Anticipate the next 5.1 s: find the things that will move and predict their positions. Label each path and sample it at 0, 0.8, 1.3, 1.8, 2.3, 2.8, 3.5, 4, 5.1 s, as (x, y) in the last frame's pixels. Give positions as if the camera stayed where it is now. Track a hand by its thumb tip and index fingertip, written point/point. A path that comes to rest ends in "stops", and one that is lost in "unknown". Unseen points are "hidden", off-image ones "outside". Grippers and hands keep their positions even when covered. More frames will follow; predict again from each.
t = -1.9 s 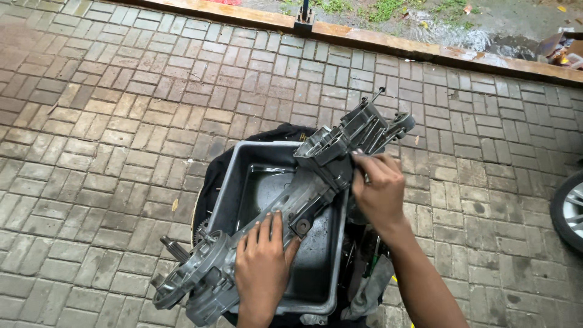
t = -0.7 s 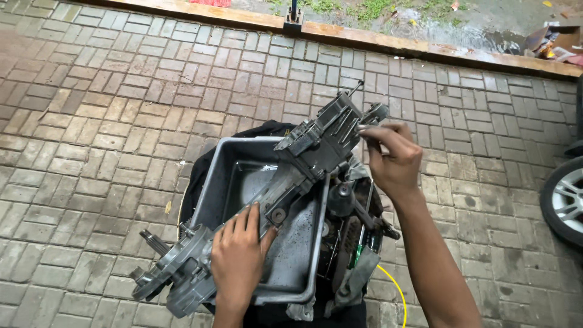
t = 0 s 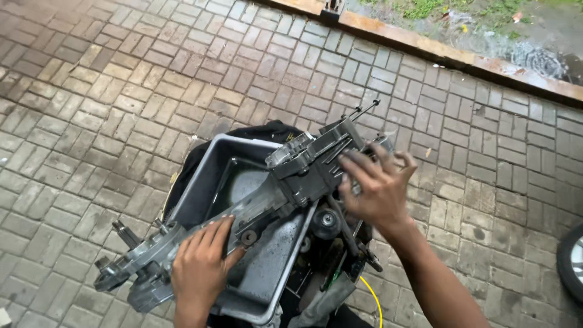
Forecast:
small dark piece of sandpaper: (350, 167) (347, 159) (351, 154) (353, 152) (356, 145) (356, 148) hidden hidden hidden
right hand: (344, 176)/(339, 159) (343, 164)/(347, 154) (353, 154)/(348, 151) (353, 156)/(350, 150) (356, 149)/(353, 144) (357, 151)/(354, 144) (347, 158)/(348, 148) (344, 161)/(343, 156) (335, 169)/(324, 165)

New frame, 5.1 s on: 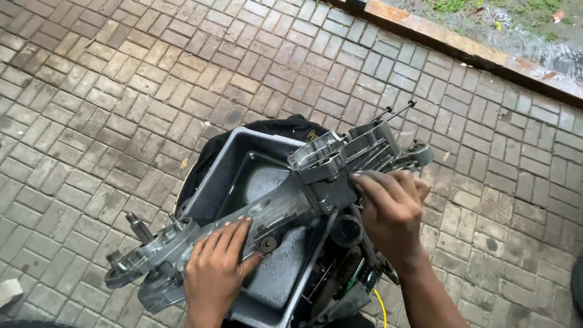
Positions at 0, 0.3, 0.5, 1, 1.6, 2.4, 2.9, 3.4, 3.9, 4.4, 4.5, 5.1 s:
small dark piece of sandpaper: hidden (355, 190) (356, 202) (349, 180) (353, 200) (358, 211) (369, 200) (361, 194) (362, 192) (357, 179) (358, 182) (355, 178)
right hand: (367, 182)/(356, 177) (353, 192)/(354, 181) (358, 204)/(354, 198) (353, 186)/(345, 178) (354, 205)/(353, 195) (361, 215)/(355, 206) (360, 200)/(358, 188) (356, 190)/(356, 182) (355, 188)/(354, 180) (352, 172)/(349, 165) (354, 178)/(351, 170) (352, 171)/(349, 165)

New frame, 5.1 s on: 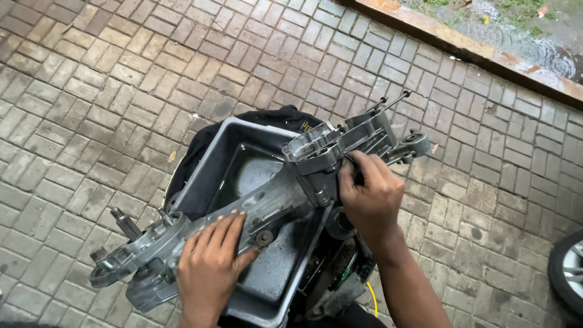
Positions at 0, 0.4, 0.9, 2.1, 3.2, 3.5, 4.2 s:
small dark piece of sandpaper: (353, 169) (386, 150) (375, 151) (360, 166) (358, 168) hidden hidden
right hand: (351, 161)/(348, 154) (384, 153)/(386, 145) (378, 149)/(376, 143) (387, 168)/(360, 162) (378, 166)/(360, 159) (387, 155)/(368, 148) (383, 155)/(376, 145)

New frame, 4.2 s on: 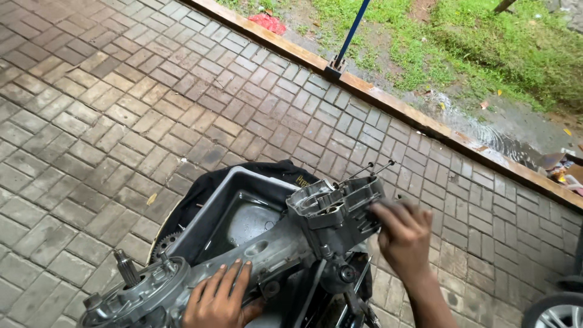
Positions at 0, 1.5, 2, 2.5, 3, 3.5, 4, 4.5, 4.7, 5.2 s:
small dark piece of sandpaper: hidden (352, 223) (357, 216) (363, 221) (391, 226) (380, 210) (350, 218) (351, 216) (353, 212) (354, 210)
left hand: (271, 299)/(248, 265) (262, 291)/(247, 263) (265, 294)/(245, 261) (264, 294)/(245, 262) (267, 298)/(245, 261) (268, 300)/(246, 261) (262, 299)/(244, 261) (266, 299)/(245, 262) (263, 297)/(245, 262) (269, 300)/(246, 262)
right hand: (379, 214)/(373, 204) (367, 233)/(352, 217) (367, 225)/(359, 209) (362, 231)/(363, 223) (388, 232)/(399, 237) (374, 211)/(381, 202) (358, 226)/(349, 212) (347, 222)/(352, 209) (352, 217)/(356, 207) (353, 212)/(354, 206)

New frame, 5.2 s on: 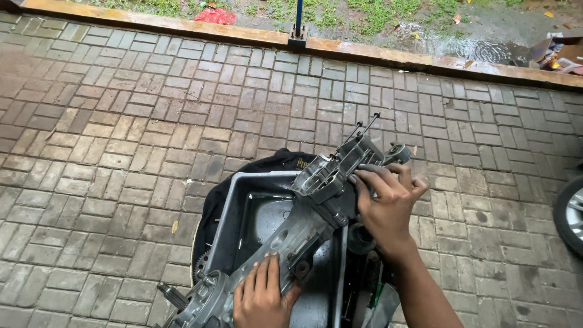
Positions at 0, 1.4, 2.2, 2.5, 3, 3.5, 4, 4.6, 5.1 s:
grey metal engine crankcase: (300, 227) (298, 231) (299, 230) (298, 232) (298, 234) (300, 233) (306, 232) (318, 234) (321, 237)
left hand: (306, 281)/(275, 255) (298, 287)/(275, 256) (297, 290)/(277, 255) (298, 286)/(277, 256) (298, 283)/(276, 257) (299, 283)/(276, 258) (299, 282)/(279, 255) (303, 283)/(282, 255) (329, 291)/(288, 253)
right hand: (355, 179)/(354, 173) (347, 205)/(355, 176) (329, 221)/(351, 174) (316, 218)/(351, 174) (302, 225)/(353, 171) (328, 217)/(342, 198) (352, 188)/(349, 181) (362, 200)/(366, 174) (365, 203)/(363, 190)

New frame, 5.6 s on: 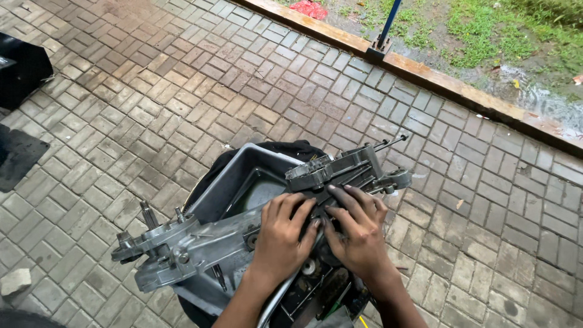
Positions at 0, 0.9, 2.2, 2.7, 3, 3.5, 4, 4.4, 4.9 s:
grey metal engine crankcase: (264, 221) (272, 213) (267, 210) stops
small dark piece of sandpaper: (322, 211) (345, 203) (362, 168) (367, 167) (372, 165) (365, 169) (354, 176) (363, 169) (354, 176)
left hand: (316, 223)/(312, 201) (342, 206)/(341, 209) (321, 188)/(327, 168) stops
right hand: (324, 220)/(325, 211) (351, 212)/(351, 205) (375, 176)/(363, 173) (378, 176)/(364, 173) (381, 171)/(370, 168) (373, 175)/(364, 171) (361, 185)/(351, 181) (371, 176)/(363, 172) (363, 185)/(352, 181)

